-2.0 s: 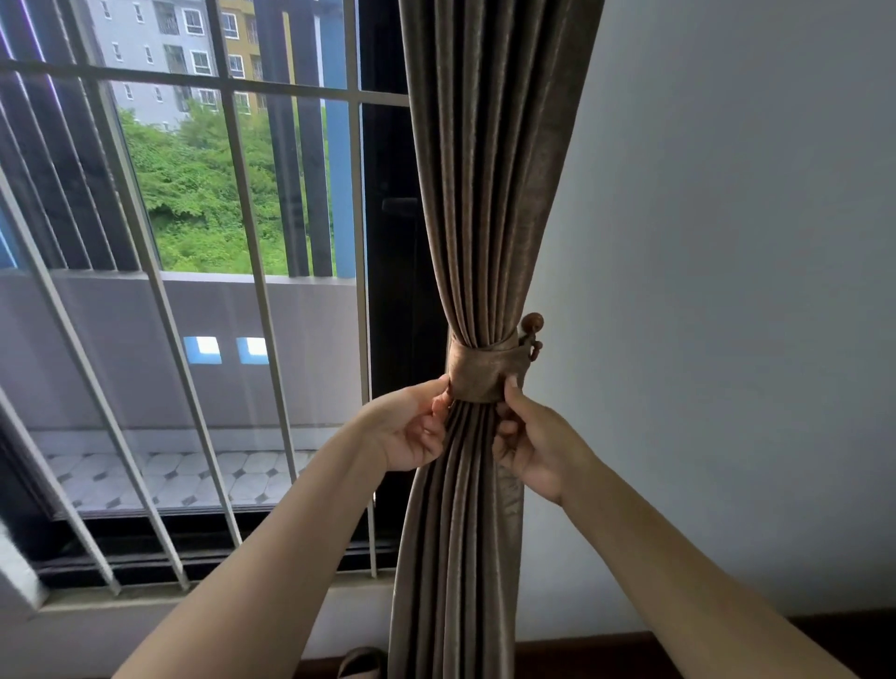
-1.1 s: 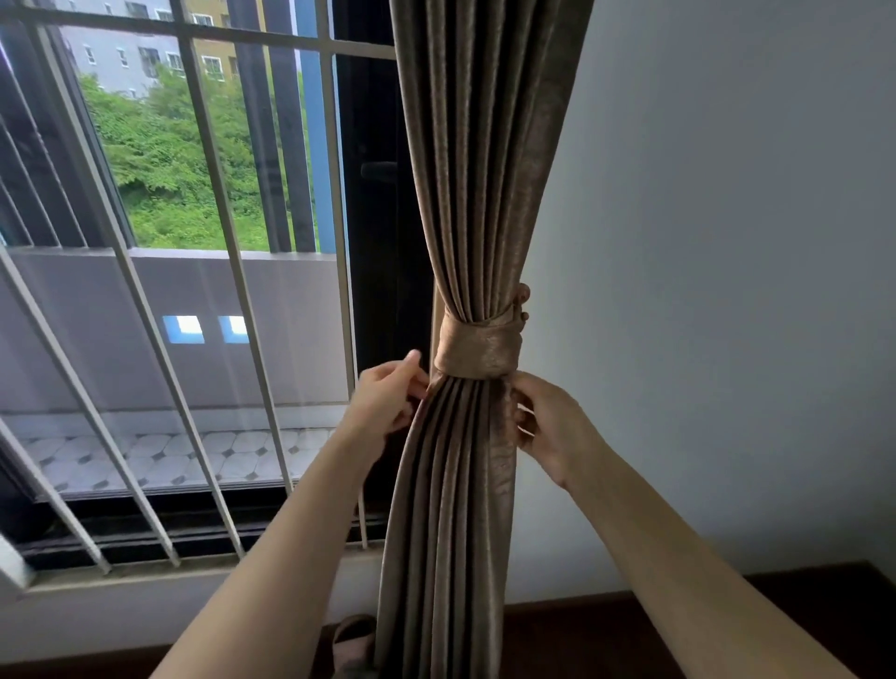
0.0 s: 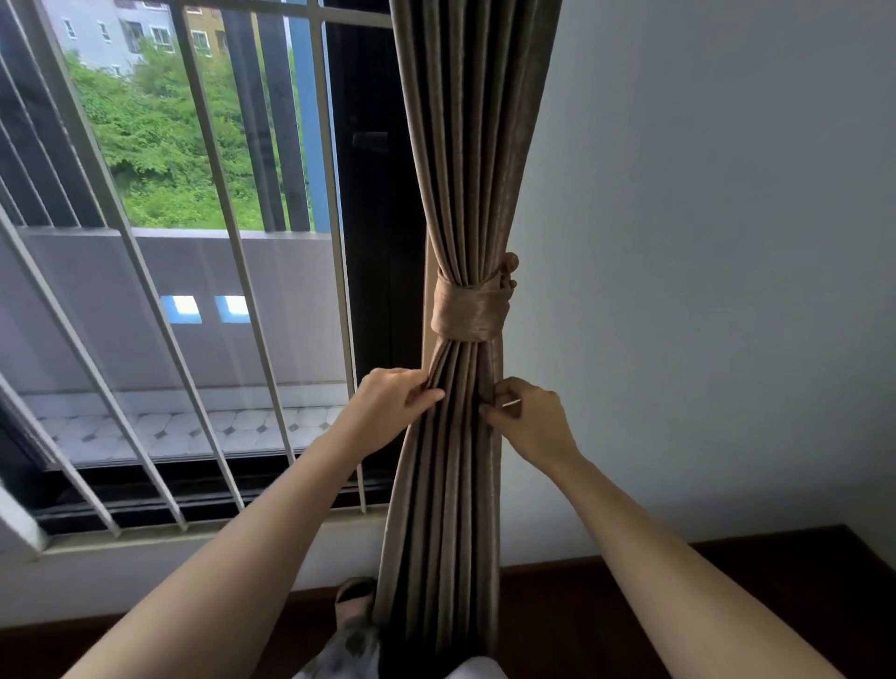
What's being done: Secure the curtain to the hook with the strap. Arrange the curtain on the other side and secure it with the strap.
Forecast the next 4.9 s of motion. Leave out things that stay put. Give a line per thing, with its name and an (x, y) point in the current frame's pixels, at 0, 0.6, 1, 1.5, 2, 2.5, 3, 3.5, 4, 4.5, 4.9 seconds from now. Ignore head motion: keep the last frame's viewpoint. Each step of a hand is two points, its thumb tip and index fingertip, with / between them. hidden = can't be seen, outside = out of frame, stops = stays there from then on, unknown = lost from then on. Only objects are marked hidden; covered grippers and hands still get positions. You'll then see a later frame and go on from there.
brown pleated curtain: (470, 245) (452, 247) (452, 247) hidden hidden hidden hidden hidden hidden hidden hidden
left hand: (437, 386)/(417, 403) (258, 344)/(248, 313) (85, 322)/(72, 304) outside outside unknown
right hand: (486, 408)/(491, 407) (301, 380)/(327, 327) (144, 355)/(168, 305) outside outside unknown

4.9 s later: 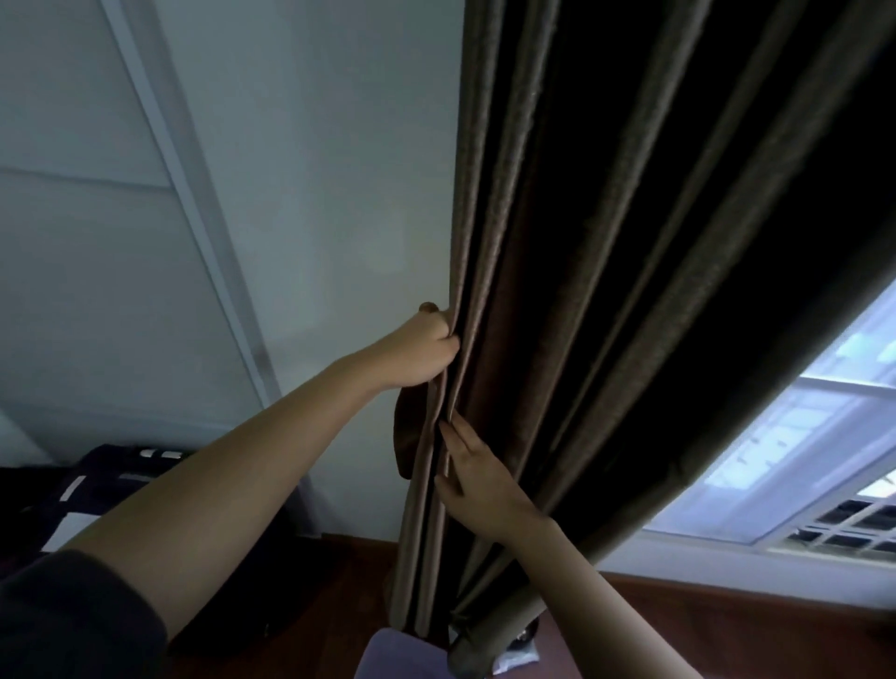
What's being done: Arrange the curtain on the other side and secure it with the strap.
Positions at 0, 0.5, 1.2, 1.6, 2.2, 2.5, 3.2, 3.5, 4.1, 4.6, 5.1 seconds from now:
brown pleated curtain: (595, 308) (619, 305) (618, 278) (625, 285) (617, 285) (610, 282) (637, 288) (620, 288) (620, 294) (625, 284) (553, 263)
left hand: (455, 336)/(471, 349) (499, 343)/(483, 358) (510, 302)/(486, 320) (539, 308)/(513, 327) (498, 302)/(503, 320) (503, 299)/(516, 314) (536, 302)/(530, 321) (524, 313)/(518, 333) (547, 317)/(557, 327) (546, 312)/(540, 338) (547, 308)/(550, 306)
right hand: (434, 472)/(437, 412) (455, 451)/(447, 415) (486, 426)/(482, 370) (485, 447)/(471, 390) (524, 377)/(562, 328) (490, 429)/(501, 367) (558, 408)/(568, 364) (543, 418)/(551, 361) (507, 463)/(494, 420) (650, 392)/(724, 373) (516, 406)/(529, 334)

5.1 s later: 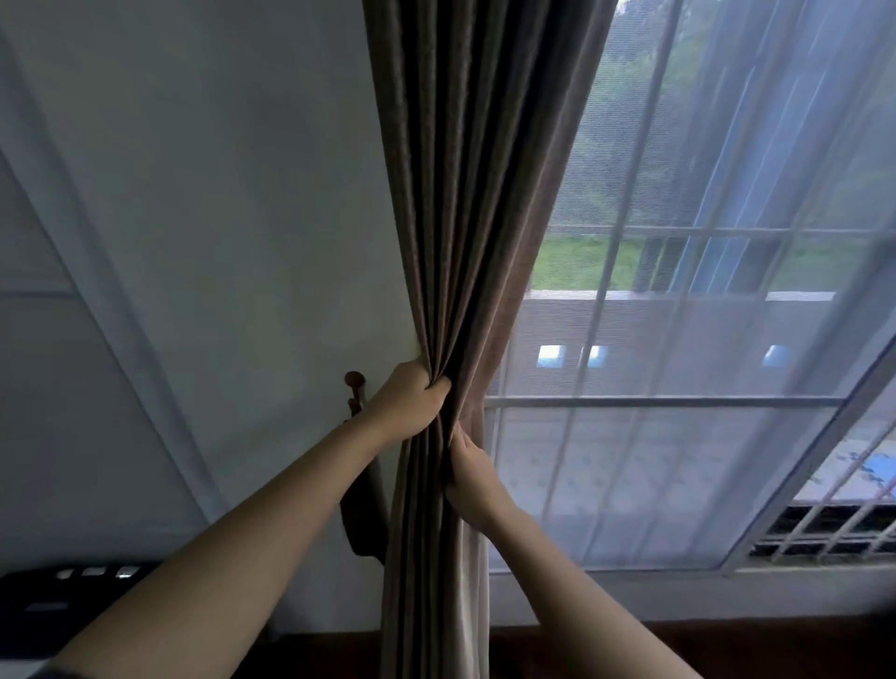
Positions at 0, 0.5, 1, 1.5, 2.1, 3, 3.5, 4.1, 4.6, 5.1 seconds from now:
brown pleated curtain: (459, 322) (457, 325) (460, 341) (456, 331) (453, 331) (244, 321) (318, 322) (448, 310) stops
brown fabric curtain strap: (364, 511) (364, 511) (364, 511) (364, 511) (364, 511) (344, 499) (491, 464) (489, 455) (408, 486) (395, 464)
left hand: (445, 368)/(452, 364) (446, 371)/(431, 387) (447, 398)/(462, 390) (453, 378)/(462, 373) (473, 401)/(455, 372) (277, 347)/(259, 308) (355, 356)/(330, 326) (468, 350)/(446, 339) (479, 356)/(468, 351) (481, 365)/(471, 355)
right hand: (436, 466)/(440, 392) (429, 472)/(437, 417) (499, 377)/(468, 367) (469, 394)/(443, 387) (421, 437)/(405, 430) (340, 464)/(343, 465) (448, 419)/(468, 435) (465, 419)/(473, 427) (429, 413)/(423, 418) (410, 402)/(446, 396)

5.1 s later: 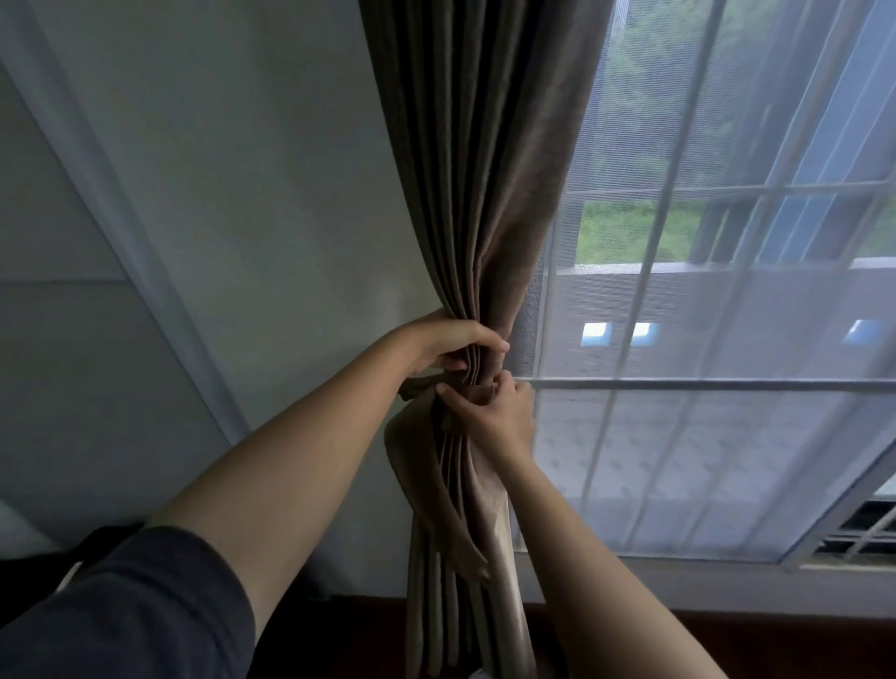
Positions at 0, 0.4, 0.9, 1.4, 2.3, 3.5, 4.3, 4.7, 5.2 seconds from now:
brown pleated curtain: (476, 294) (474, 301) (468, 313) (473, 322) (468, 323) (480, 323) (473, 326) (477, 323) (472, 329)
brown fabric curtain strap: (417, 448) (421, 414) (441, 405) (464, 422) (474, 417) (471, 414) (466, 411) (468, 413) (475, 413)
left hand: (509, 347)/(500, 335) (431, 385)/(450, 358) (417, 364)/(430, 361) (448, 392)/(465, 370) (475, 435)/(471, 395) (449, 362)/(456, 368) (456, 401)/(461, 408) (445, 396)/(455, 400) (482, 416)/(456, 442)
right hand: (436, 385)/(475, 378) (446, 384)/(473, 371) (445, 404)/(469, 371) (488, 437)/(481, 398) (479, 399)/(492, 372) (512, 370)/(512, 366) (500, 390)/(501, 387) (514, 426)/(538, 440) (481, 495)/(500, 498)

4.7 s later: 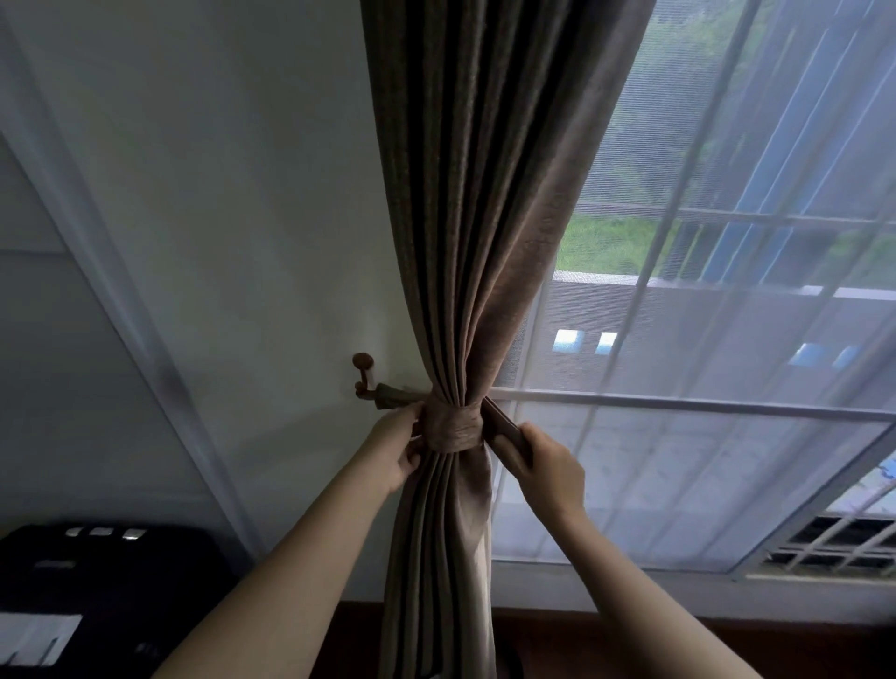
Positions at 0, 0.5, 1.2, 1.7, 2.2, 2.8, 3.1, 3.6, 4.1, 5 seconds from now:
brown pleated curtain: (465, 329) (462, 330) (448, 332) (443, 344) (468, 354) (465, 350) (460, 343) (464, 340) (449, 339) (459, 339)
brown fabric curtain strap: (452, 426) (464, 429) (456, 440) (445, 429) (430, 421) (423, 421) (422, 414) (417, 407) stops
left hand: (426, 404)/(437, 409) (469, 431)/(439, 458) (448, 447)/(430, 458) (412, 432)/(405, 436) (368, 382)/(348, 377) (366, 393)/(363, 400) (374, 390)/(373, 398) (351, 421)/(372, 396) (388, 472)/(396, 436) (368, 464)/(358, 475)
right hand: (498, 440)/(522, 456) (463, 515)/(484, 519) (415, 493)/(424, 448) (433, 479)/(441, 444) (427, 481)/(440, 448) (408, 470)/(435, 433) (397, 471)/(430, 430) (447, 490)/(456, 448) (419, 496)/(414, 439) (481, 460)/(484, 464)

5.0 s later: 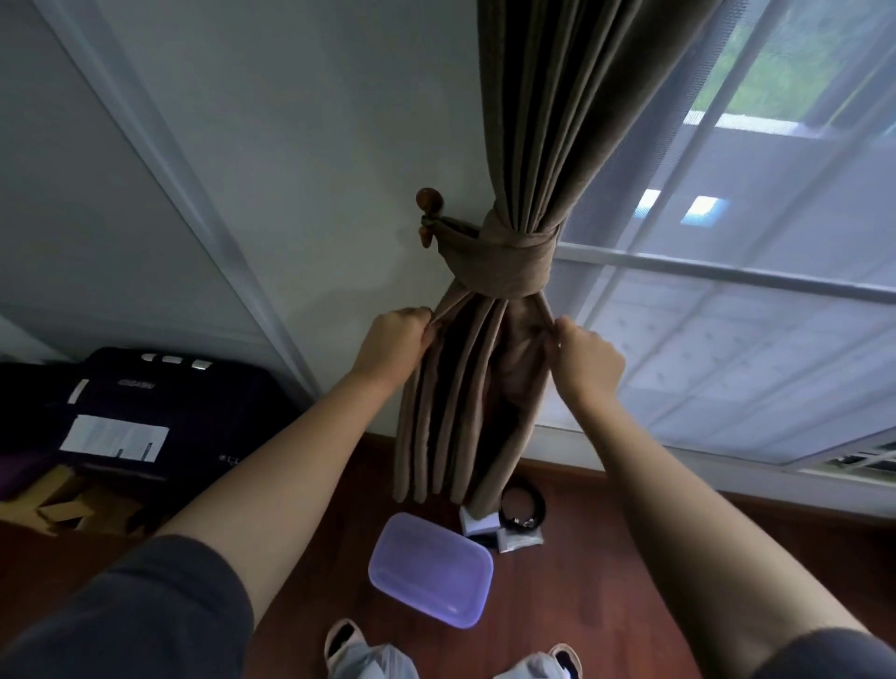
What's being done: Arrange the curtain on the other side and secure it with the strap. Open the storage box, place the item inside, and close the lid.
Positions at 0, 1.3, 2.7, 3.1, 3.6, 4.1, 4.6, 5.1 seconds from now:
brown pleated curtain: (532, 189) (464, 473) stops
purple plastic lidded storage box: (430, 568) (430, 568) (437, 571) (446, 589) (559, 620) (574, 626) stops
left hand: (433, 326)/(421, 336) (440, 468)/(428, 441) (392, 552)/(368, 543) (406, 571)/(385, 576) (515, 606)/(504, 600) (536, 586)/(518, 571) (530, 576)/(513, 575) (533, 579)/(514, 573)
right hand: (562, 335)/(564, 339) (541, 470)/(537, 451) (473, 573)/(490, 557) (497, 585)/(503, 566) (609, 600)/(610, 593) (623, 608)/(626, 599) (623, 602)/(623, 592) (623, 603)/(623, 593)

